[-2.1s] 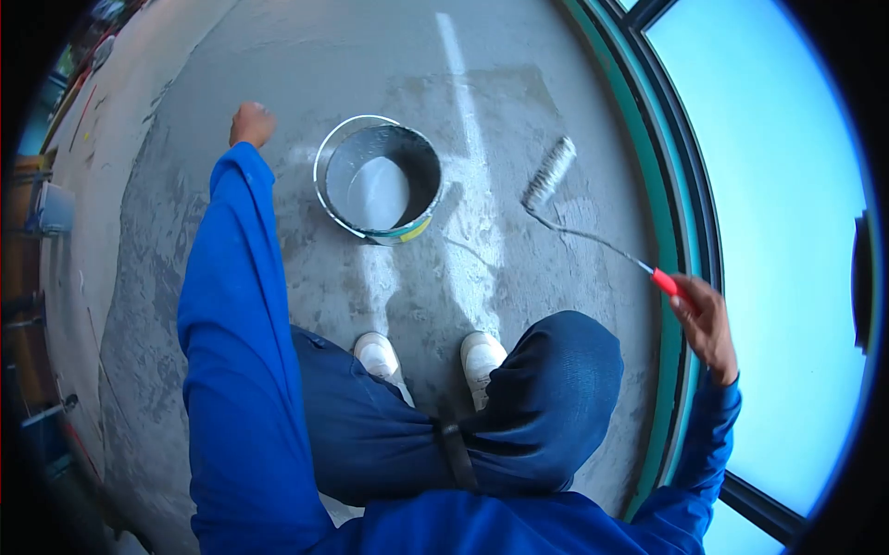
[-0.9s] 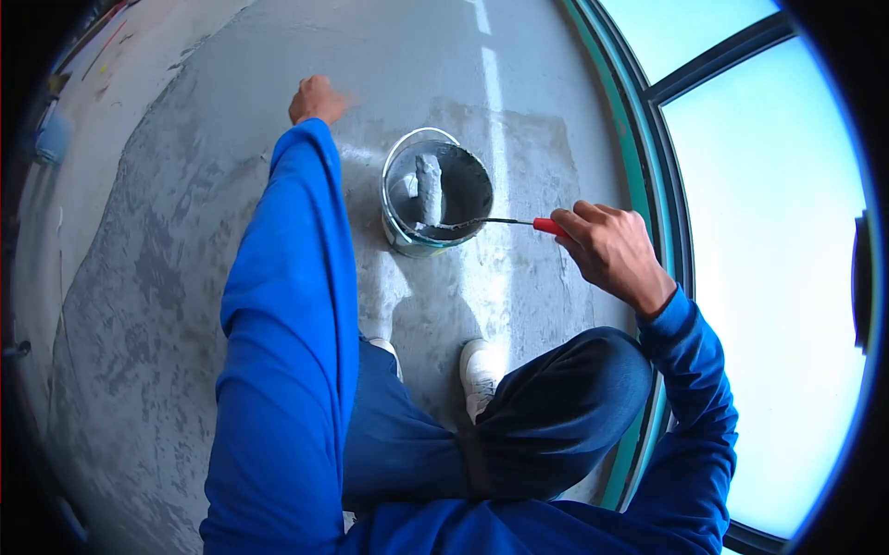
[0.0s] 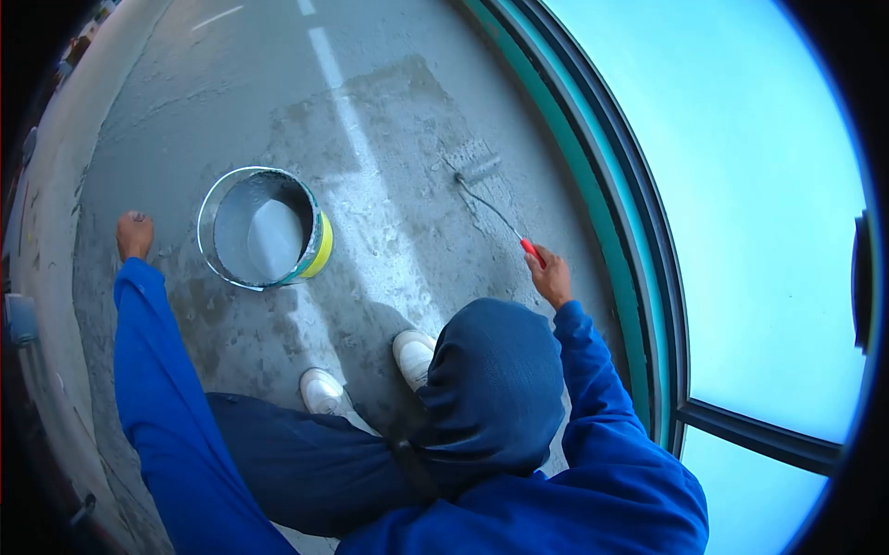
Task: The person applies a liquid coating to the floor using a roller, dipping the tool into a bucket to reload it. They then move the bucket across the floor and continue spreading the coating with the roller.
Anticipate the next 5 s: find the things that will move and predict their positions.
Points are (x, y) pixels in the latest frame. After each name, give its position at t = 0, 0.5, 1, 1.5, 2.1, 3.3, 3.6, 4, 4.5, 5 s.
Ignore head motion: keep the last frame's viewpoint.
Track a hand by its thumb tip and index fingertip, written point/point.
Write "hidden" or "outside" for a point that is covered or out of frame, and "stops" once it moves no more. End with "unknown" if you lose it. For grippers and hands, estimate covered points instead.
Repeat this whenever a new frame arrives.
paint roller with red handle: (490, 207) (480, 203) (259, 252) (259, 254) (445, 164) (560, 341) (525, 238) (525, 242) (595, 339) (509, 189)
left hand: (145, 218)/(141, 218) (160, 204)/(158, 204) (143, 222)/(140, 215) (141, 218)/(139, 215) (136, 226)/(135, 228) (127, 228)/(122, 231) (120, 235)/(115, 234) (117, 244)/(110, 242) (122, 229)/(117, 232) (130, 245)/(126, 246)
right hand: (529, 257)/(533, 248) (571, 251)/(573, 234) (310, 204)/(315, 190) (308, 220)/(306, 207) (516, 214)/(521, 199) (587, 390)/(588, 382) (556, 287)/(555, 279) (559, 287)/(561, 283) (618, 378)/(620, 373) (548, 228)/(552, 224)

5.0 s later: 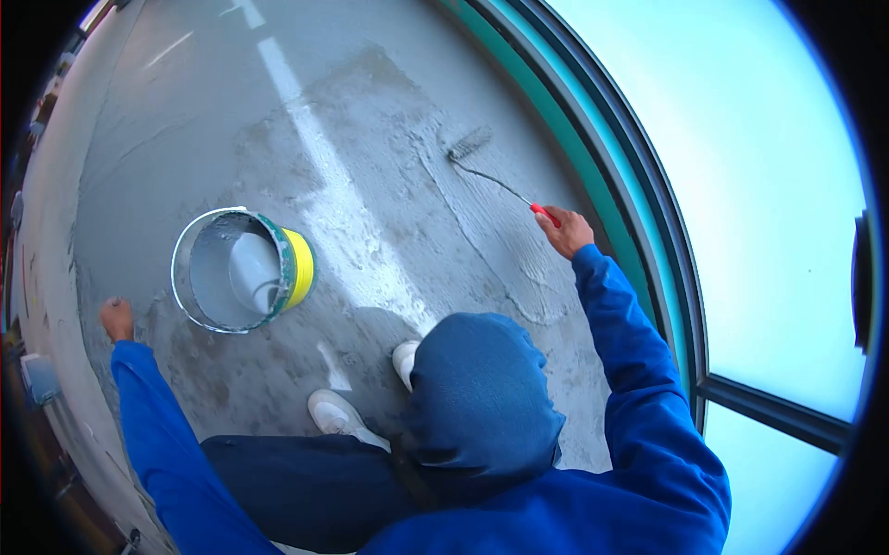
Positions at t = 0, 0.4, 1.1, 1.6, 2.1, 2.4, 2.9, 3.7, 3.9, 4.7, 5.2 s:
paint roller with red handle: (492, 179) (379, 75) (364, 61) (484, 232) (556, 374) (519, 324) (384, 141) (322, 42) (336, 68) (388, 64) (522, 241)
left hand: (124, 301)/(121, 301) (124, 274)/(121, 270) (127, 285)/(124, 282) (118, 278)/(114, 274) (116, 274)/(112, 270) (119, 276)/(114, 272) (132, 282)/(129, 280) (127, 301)/(126, 298) (128, 301)/(126, 298) (128, 325)/(125, 323) (117, 294)/(114, 290)
right hand: (539, 217)/(544, 211) (418, 89)/(430, 93) (393, 78)/(403, 82) (522, 280)/(527, 276) (587, 422)/(591, 412) (556, 374)/(561, 365) (428, 174)/(437, 175) (348, 53)/(349, 48) (370, 78)/(370, 73) (429, 84)/(429, 76) (565, 293)/(566, 278)

